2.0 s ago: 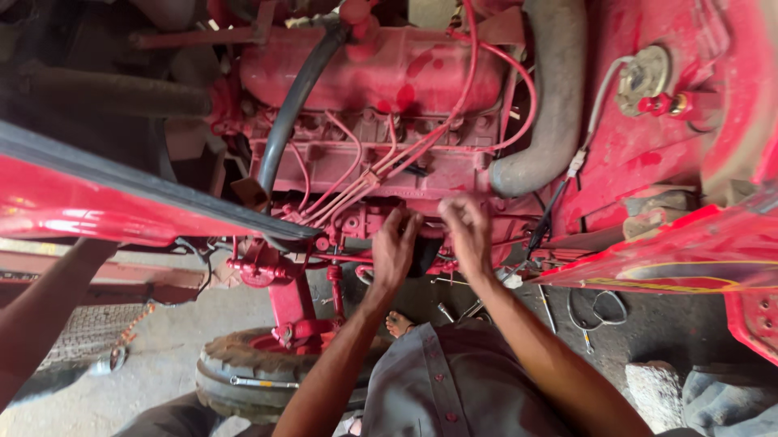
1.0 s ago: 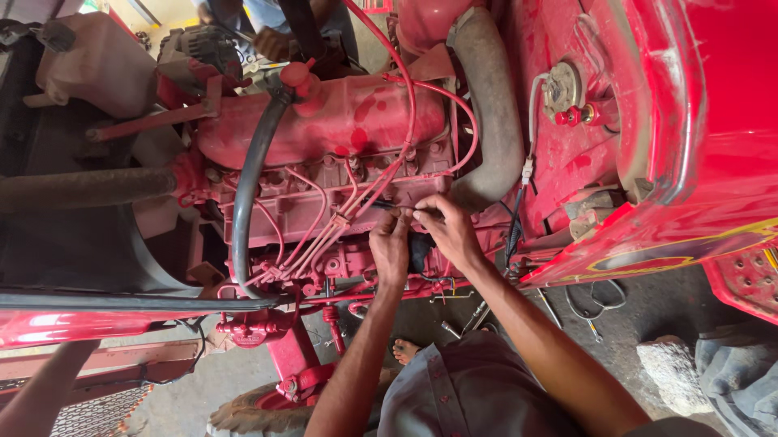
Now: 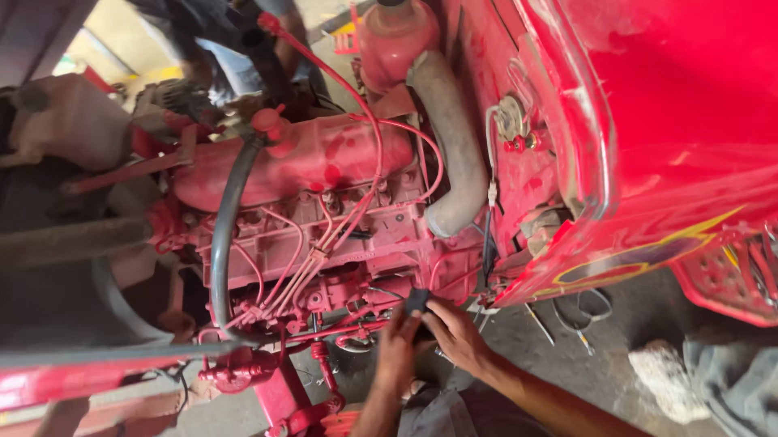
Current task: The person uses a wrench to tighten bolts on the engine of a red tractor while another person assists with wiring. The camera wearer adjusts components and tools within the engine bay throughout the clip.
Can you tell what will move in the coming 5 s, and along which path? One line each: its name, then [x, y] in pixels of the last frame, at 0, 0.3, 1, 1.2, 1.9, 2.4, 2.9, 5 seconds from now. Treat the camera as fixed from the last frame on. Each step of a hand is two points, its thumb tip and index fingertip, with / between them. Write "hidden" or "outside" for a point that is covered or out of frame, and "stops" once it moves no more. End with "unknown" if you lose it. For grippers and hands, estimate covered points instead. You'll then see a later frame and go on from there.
black cloth: [417, 300] [357, 196] [371, 185] stops
left hand: [410, 307]/[415, 295] [362, 219]/[358, 198] [453, 325]/[451, 302] [451, 321]/[447, 292] [443, 314]/[442, 289] [466, 326]/[460, 298] [583, 409]/[591, 398] outside
right hand: [427, 314]/[421, 297] [468, 342]/[455, 332] [493, 354]/[485, 336] [466, 336]/[465, 313] [454, 292]/[448, 268] [476, 359]/[471, 355] [683, 385]/[676, 381] outside

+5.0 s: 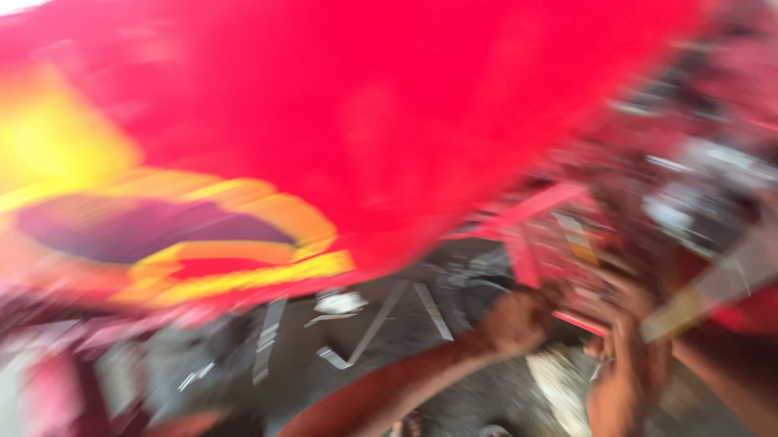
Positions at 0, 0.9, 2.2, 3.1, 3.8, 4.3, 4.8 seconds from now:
long ring wrench with yellow band: [699, 297] [149, 421] [142, 304] [150, 300] [137, 299] [147, 296] [141, 304]
left hand: [550, 305]/[558, 291] [42, 264]/[41, 256] [155, 255]/[155, 227] [184, 235]/[207, 242] [177, 239]/[201, 245] [176, 234]/[202, 239] [147, 253]/[183, 254]
right hand: [627, 319]/[634, 306] outside/[265, 409] [196, 297]/[208, 264] [175, 318]/[191, 282] [167, 319]/[182, 281] [172, 306]/[182, 277] [200, 322]/[218, 289]

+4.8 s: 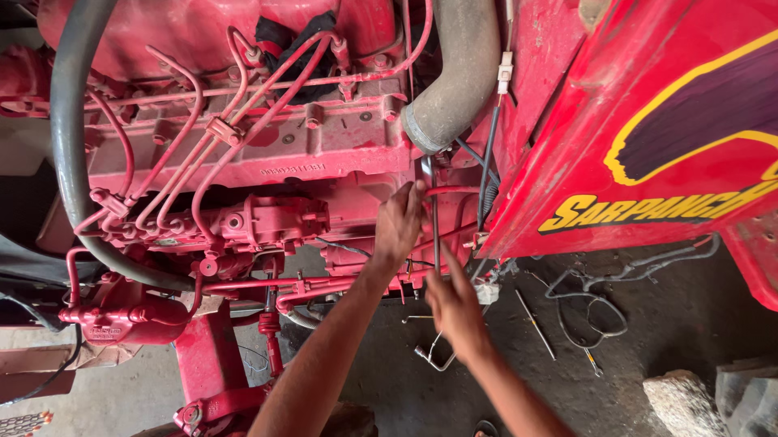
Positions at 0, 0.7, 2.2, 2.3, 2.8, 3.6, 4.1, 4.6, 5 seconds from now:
long ring wrench with yellow band: [435, 228] [435, 223] [432, 194] [433, 192] [428, 192] [426, 200] [413, 210] [420, 296] [429, 398]
left hand: [416, 180]/[423, 198] [427, 189]/[428, 207] [415, 186]/[426, 180] [415, 186]/[426, 180] [413, 183]/[424, 176] [430, 167]/[434, 169] [419, 165]/[431, 173] [405, 255]/[412, 246] [386, 300]/[389, 275]
right hand: [431, 274]/[441, 247] [431, 269]/[425, 232] [454, 230]/[455, 228] [459, 226]/[459, 228] [437, 231]/[432, 225] [434, 251]/[426, 234] [398, 234]/[405, 211] [413, 377]/[408, 351] outside

